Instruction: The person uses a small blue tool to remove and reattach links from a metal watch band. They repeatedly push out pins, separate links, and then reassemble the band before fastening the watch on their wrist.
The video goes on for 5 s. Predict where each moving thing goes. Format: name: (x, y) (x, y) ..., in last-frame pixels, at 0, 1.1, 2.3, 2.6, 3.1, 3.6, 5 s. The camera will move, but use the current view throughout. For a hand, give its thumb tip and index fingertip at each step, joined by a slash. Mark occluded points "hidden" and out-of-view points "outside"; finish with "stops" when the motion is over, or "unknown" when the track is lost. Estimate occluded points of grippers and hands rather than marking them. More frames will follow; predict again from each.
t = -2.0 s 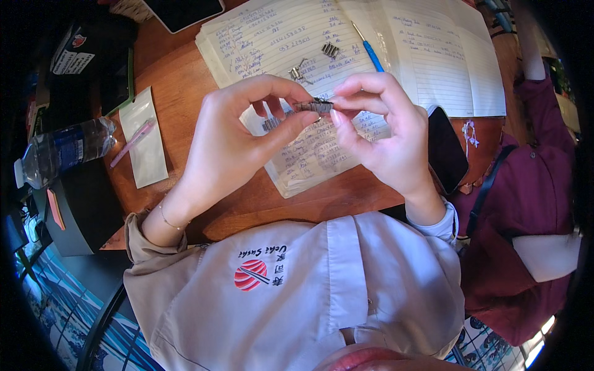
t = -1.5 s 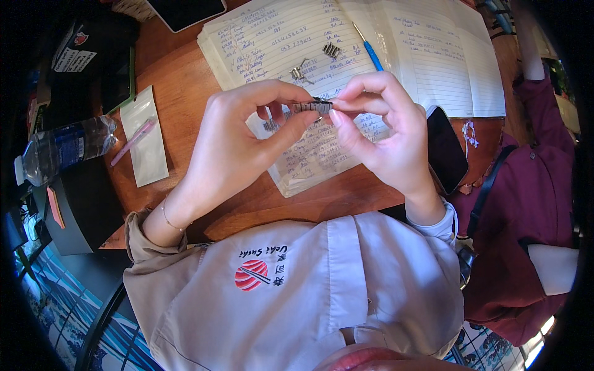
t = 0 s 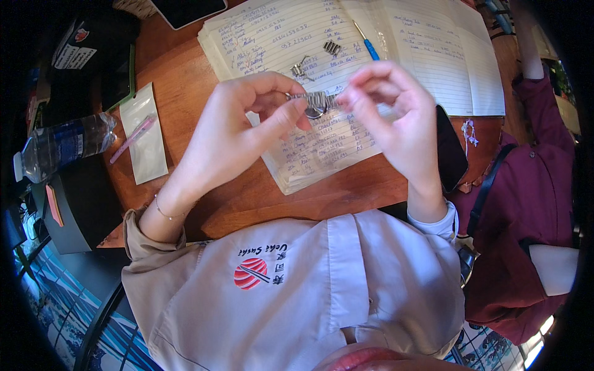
small blue pin tool: (368, 45) (366, 138) (339, 166) (337, 164) (322, 159) (321, 160) (345, 175)
short metal watch band segment: (314, 99) (313, 143) (308, 150) stops
left hand: (301, 108)/(301, 100) (301, 152)/(298, 147) (300, 163)/(294, 150) (300, 164)/(295, 148) (302, 164)/(294, 151) (304, 169)/(298, 156) (306, 161)/(300, 148)
right hand: (349, 94)/(353, 85) (358, 140)/(364, 123) (331, 167)/(341, 162) (329, 163)/(340, 162) (323, 163)/(328, 158) (324, 165)/(328, 160) (331, 170)/(340, 169)

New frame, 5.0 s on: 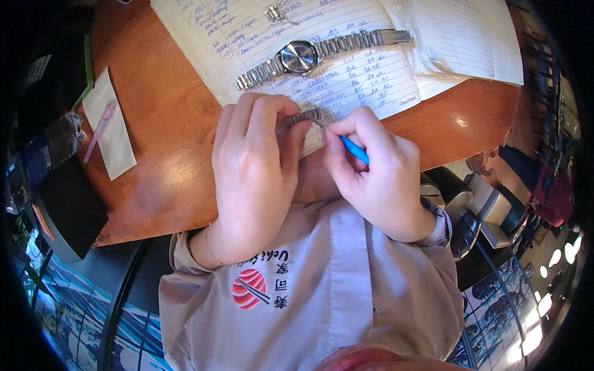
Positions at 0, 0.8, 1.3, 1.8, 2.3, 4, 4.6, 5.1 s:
small blue pin tool: (349, 145) (355, 153) (356, 159) (349, 158) (347, 156) (350, 146) (355, 146) (366, 157)
short metal watch band segment: (303, 117) (306, 114) (310, 115) (305, 116) (302, 122) (306, 118) (312, 115) (321, 115)
left hand: (297, 128)/(288, 112) (300, 129)/(283, 103) (304, 129)/(258, 123) (297, 129)/(249, 139) (301, 133)/(280, 134) (307, 131)/(264, 134) (314, 129)/(281, 127) (316, 130)/(313, 112)
right hand: (330, 137)/(342, 136) (334, 145)/(347, 143) (334, 144)/(345, 142) (324, 144)/(334, 140) (328, 149)/(338, 148) (327, 137)/(338, 136) (331, 137)/(341, 134) (344, 146)/(353, 141)

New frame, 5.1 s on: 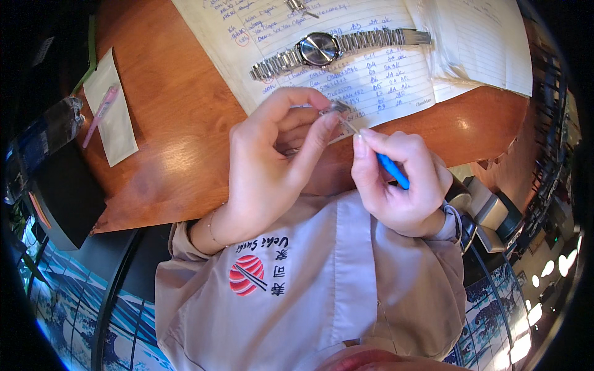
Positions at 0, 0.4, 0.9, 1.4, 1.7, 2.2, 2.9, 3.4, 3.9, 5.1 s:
small blue pin tool: (380, 156) (381, 153) (373, 154) (367, 158) (374, 155) (371, 148) (370, 145) (373, 138) (373, 134) (328, 134)
short metal watch band segment: (335, 109) (329, 115) (331, 116) (327, 116) (326, 120) (327, 110) (326, 109) (326, 108) (323, 106) (295, 113)
left hand: (329, 124)/(327, 105) (335, 128)/(327, 108) (336, 130)/(330, 113) (327, 128)/(318, 115) (330, 131)/(321, 119) (329, 123)/(326, 115) (328, 122)/(321, 115) (330, 121)/(324, 112) (327, 120)/(321, 114) (277, 139)/(270, 132)
right hand: (358, 143)/(368, 139) (359, 142)/(369, 134) (353, 143)/(365, 139) (344, 141)/(354, 136) (345, 140)/(359, 140) (344, 135)/(356, 130) (345, 128)/(355, 131) (346, 126)/(358, 130) (343, 119)/(355, 127) (316, 130)/(322, 130)

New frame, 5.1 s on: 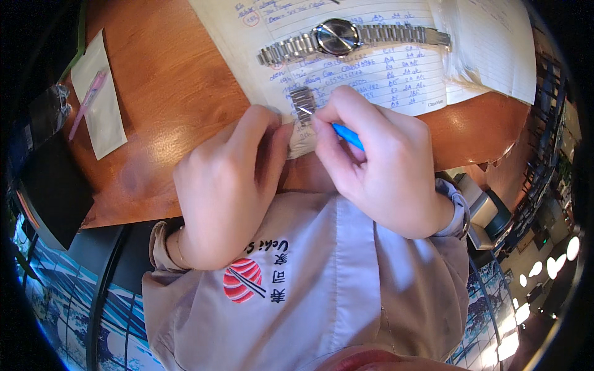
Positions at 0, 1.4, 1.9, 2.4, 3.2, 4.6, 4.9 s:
small blue pin tool: (338, 129) (337, 130) (341, 114) (350, 111) (351, 108) (333, 116) hidden
left hand: (282, 132)/(273, 125) (286, 132)/(290, 94) (288, 130)/(295, 96) (287, 134)/(294, 94) (288, 131)/(294, 92) (280, 130)/(293, 94) (270, 107)/(276, 73)
right hand: (324, 124)/(332, 124) (328, 126)/(328, 118) (326, 106)/(330, 100) (324, 106)/(335, 103) (321, 106)/(339, 102) (310, 111)/(315, 106) (295, 96)/(302, 91)

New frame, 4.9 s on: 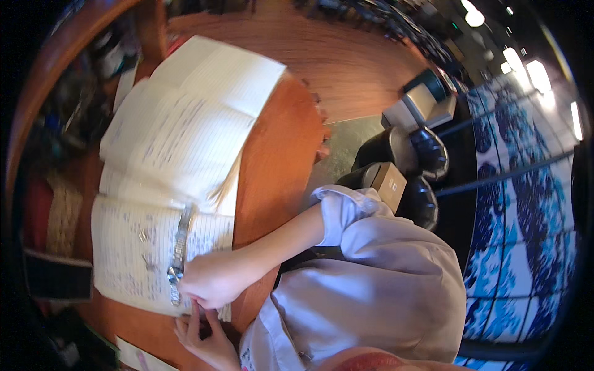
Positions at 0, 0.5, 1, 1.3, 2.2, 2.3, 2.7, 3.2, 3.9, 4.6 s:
left hand: (205, 311)/(187, 299) (200, 313)/(184, 304) (201, 310)/(183, 302) (201, 310)/(184, 302) (200, 310)/(184, 301) (200, 310)/(184, 301) (201, 309)/(184, 301) (201, 310)/(184, 301) (200, 314)/(191, 312) (214, 308)/(198, 301)
right hand: (202, 300)/(202, 294) (202, 305)/(199, 294) (202, 304)/(199, 292) (202, 303)/(198, 291) (202, 304)/(198, 292) (202, 304)/(198, 292) (201, 301)/(200, 293) (200, 299)/(200, 291) (202, 322)/(200, 319) (204, 300)/(204, 295)

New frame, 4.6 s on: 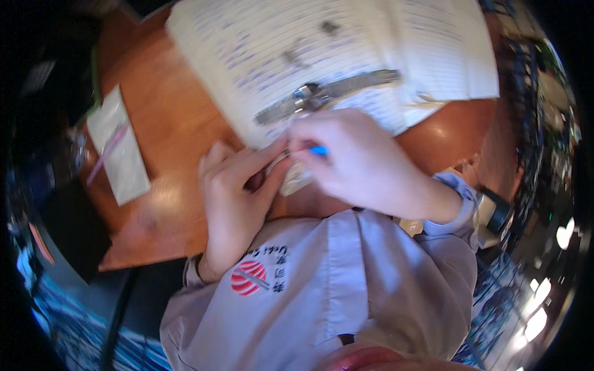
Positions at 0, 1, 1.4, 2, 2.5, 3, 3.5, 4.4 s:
small blue pin tool: (315, 150) (324, 150) (330, 152) (324, 146) (323, 151) (322, 152) (324, 150) (343, 135)
left hand: (286, 169)/(281, 146) (288, 173)/(288, 143) (288, 173)/(289, 140) (284, 177)/(286, 146) (281, 176)/(284, 145) (270, 174)/(274, 161) (279, 177)/(280, 148) (285, 170)/(282, 142)
right hand: (303, 155)/(308, 151) (306, 143)/(314, 140) (310, 132)/(306, 124) (310, 129)/(301, 124) (304, 134)/(296, 126) (305, 136)/(297, 126) (304, 139)/(296, 125) (322, 143)/(330, 122)

